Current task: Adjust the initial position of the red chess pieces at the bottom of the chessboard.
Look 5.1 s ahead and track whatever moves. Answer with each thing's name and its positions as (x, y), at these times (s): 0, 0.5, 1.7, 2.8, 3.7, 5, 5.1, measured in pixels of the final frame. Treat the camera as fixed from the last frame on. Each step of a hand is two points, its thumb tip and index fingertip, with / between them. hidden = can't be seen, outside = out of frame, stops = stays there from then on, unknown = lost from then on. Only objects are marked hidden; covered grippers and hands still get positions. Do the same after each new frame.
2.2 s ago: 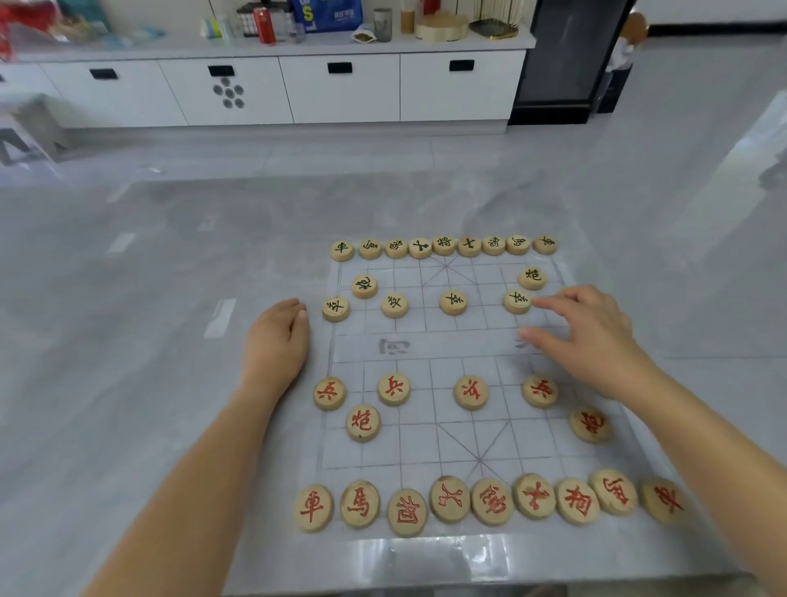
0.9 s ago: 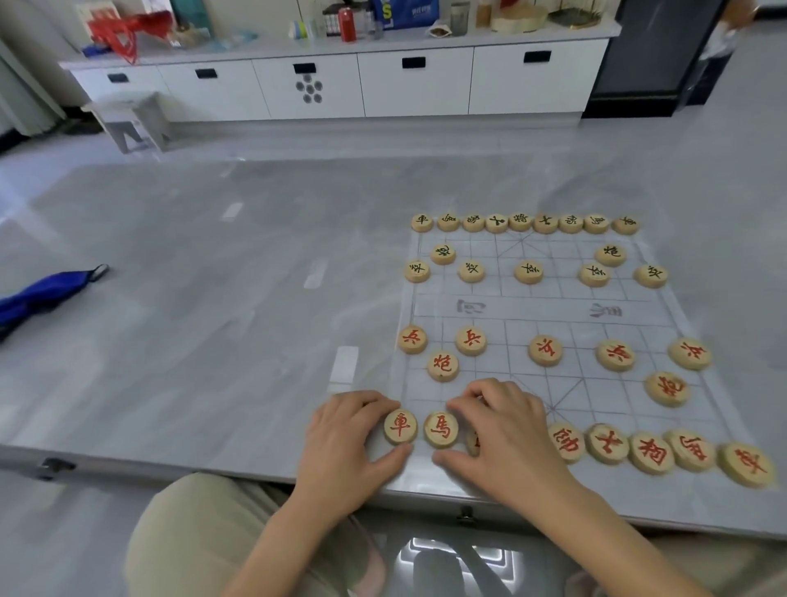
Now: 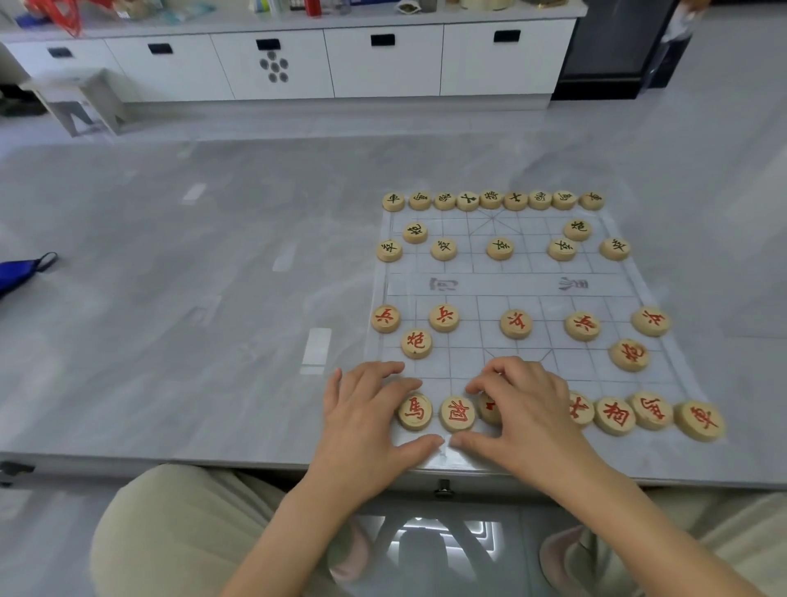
red general chess piece: (533, 409) (533, 409) (533, 409) (539, 410) (564, 411) stops
left hand: (440, 436)/(420, 382) (438, 431)/(420, 382) (483, 430)/(460, 371) (528, 432)/(504, 375) (543, 428)/(516, 366) (592, 428)/(569, 381) (594, 428)/(570, 385)
right hand: (453, 443)/(458, 385) (447, 430)/(452, 385) (487, 429)/(487, 383) (535, 435)/(528, 385) (592, 438)/(574, 362) (609, 437)/(604, 388) (611, 433)/(608, 396)

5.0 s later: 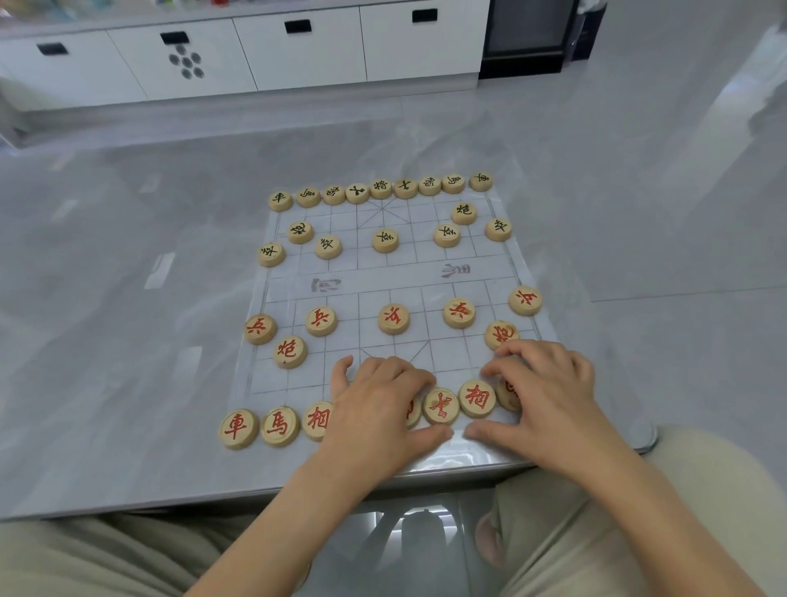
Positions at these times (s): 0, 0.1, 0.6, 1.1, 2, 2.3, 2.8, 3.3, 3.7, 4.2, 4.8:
red horse chess piece: (508, 395) (508, 395) (508, 395) (519, 390) (525, 392) stops
left hand: (455, 419)/(439, 372) (457, 419)/(440, 376) (455, 412)/(442, 380) (497, 420)/(474, 369) (495, 414)/(479, 377) (493, 413)/(478, 376) (493, 414)/(478, 379) (495, 413)/(479, 379) (525, 418)/(501, 357) (539, 411)/(517, 367) (448, 430)/(416, 365)
right hand: (467, 427)/(477, 375) (468, 423)/(479, 383) (479, 422)/(475, 381) (514, 425)/(514, 368) (513, 409)/(521, 371) (510, 417)/(525, 372) (520, 414)/(514, 376) (521, 416)/(513, 375) (562, 430)/(560, 368) (557, 419)/(554, 368) (548, 418)/(546, 353)

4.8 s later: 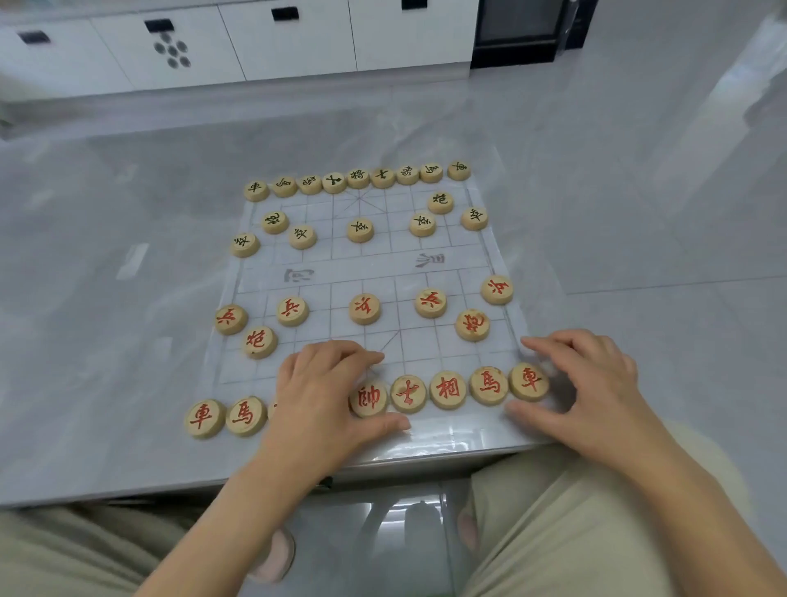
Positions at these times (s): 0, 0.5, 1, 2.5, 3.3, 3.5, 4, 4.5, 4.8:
red advisor chess piece: (326, 403) (326, 403) (325, 403) hidden (323, 403) (323, 403) (332, 402) (334, 402) (343, 406)
left hand: (410, 419)/(384, 355) (297, 433)/(269, 377) (293, 428)/(283, 391) (219, 444)/(211, 379) (254, 441)/(244, 374) (302, 441)/(294, 377) (335, 421)/(332, 384) (338, 422)/(331, 375) (375, 418)/(364, 363)
right hand: (511, 407)/(515, 342) (374, 427)/(382, 373) (311, 430)/(329, 377) (237, 438)/(270, 364) (299, 432)/(320, 354) (339, 437)/(354, 357) (353, 421)/(363, 372) (376, 423)/(386, 350) (399, 421)/(402, 369)

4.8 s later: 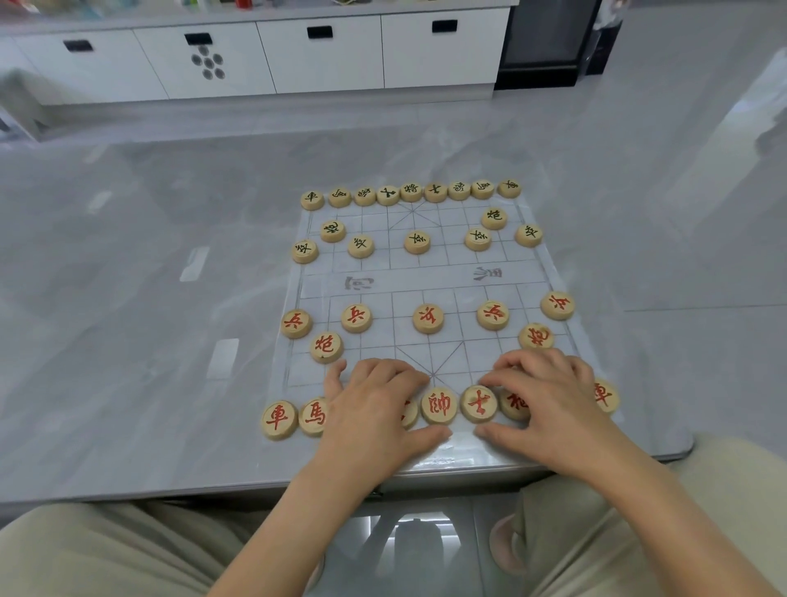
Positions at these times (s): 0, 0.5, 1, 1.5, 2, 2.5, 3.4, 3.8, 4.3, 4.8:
left hand: (453, 425)/(433, 372) (475, 424)/(453, 364) (487, 414)/(471, 377) (484, 420)/(461, 364) (480, 423)/(458, 368) (430, 390)/(408, 350) (255, 292)/(258, 278) stops
right hand: (479, 429)/(470, 379) (505, 425)/(499, 365) (517, 421)/(511, 379) (560, 423)/(550, 370) (573, 423)/(563, 359) (592, 423)/(591, 371) (346, 331)/(346, 283) (348, 323)/(355, 290) (350, 322)/(351, 290) (282, 326)/(295, 308)

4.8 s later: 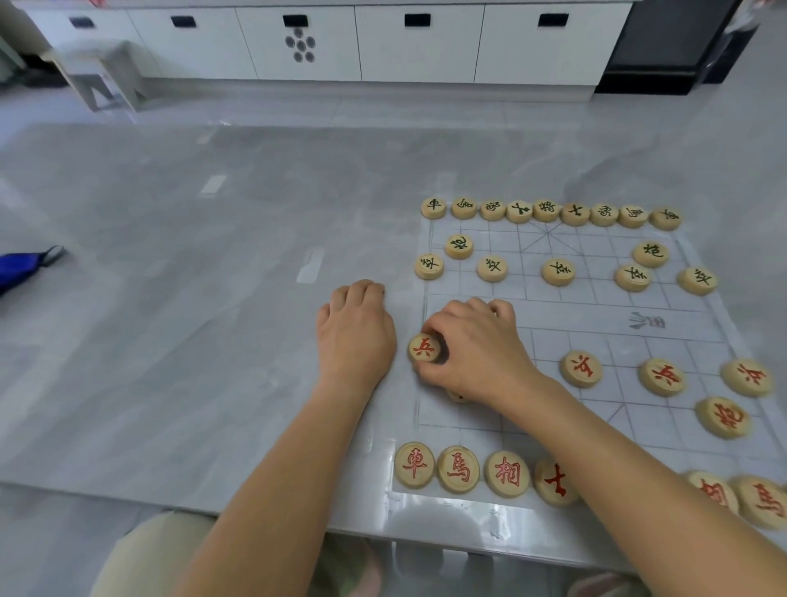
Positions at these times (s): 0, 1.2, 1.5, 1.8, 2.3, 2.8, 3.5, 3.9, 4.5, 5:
right hand: (413, 352)/(421, 331) (573, 376)/(568, 312) (563, 380)/(596, 356) (571, 381)/(574, 338) (566, 369)/(572, 333) (566, 371)/(565, 330) (641, 374)/(645, 345) (658, 373)/(656, 325) (724, 426)/(710, 380) (714, 419)/(710, 382)

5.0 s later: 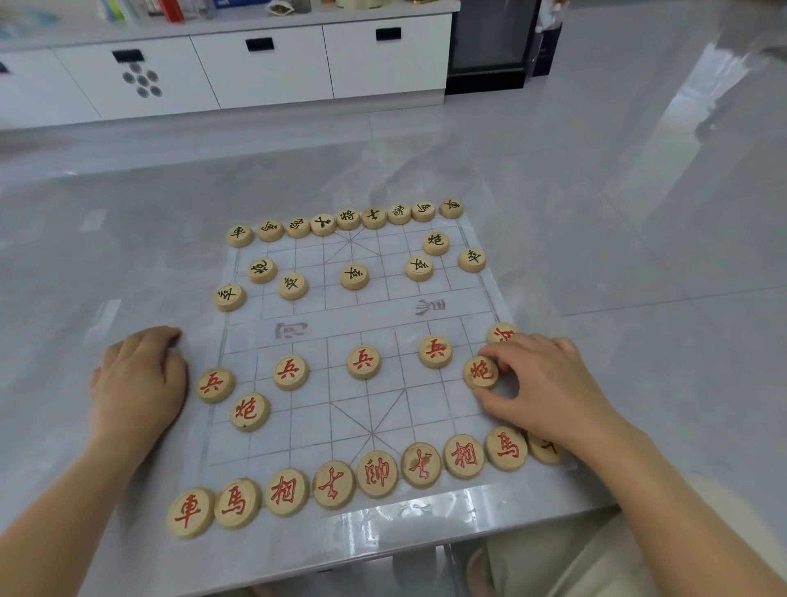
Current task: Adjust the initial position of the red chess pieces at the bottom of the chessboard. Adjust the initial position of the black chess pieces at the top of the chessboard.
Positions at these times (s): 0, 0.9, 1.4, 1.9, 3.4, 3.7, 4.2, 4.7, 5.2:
right hand: (469, 384)/(472, 351) (493, 346)/(501, 322) (494, 341)/(497, 309) (423, 361)/(428, 327) (457, 268)/(473, 242) (401, 273)/(437, 261) (411, 273)/(417, 260) (397, 274)/(402, 239) (347, 282)/(351, 260)

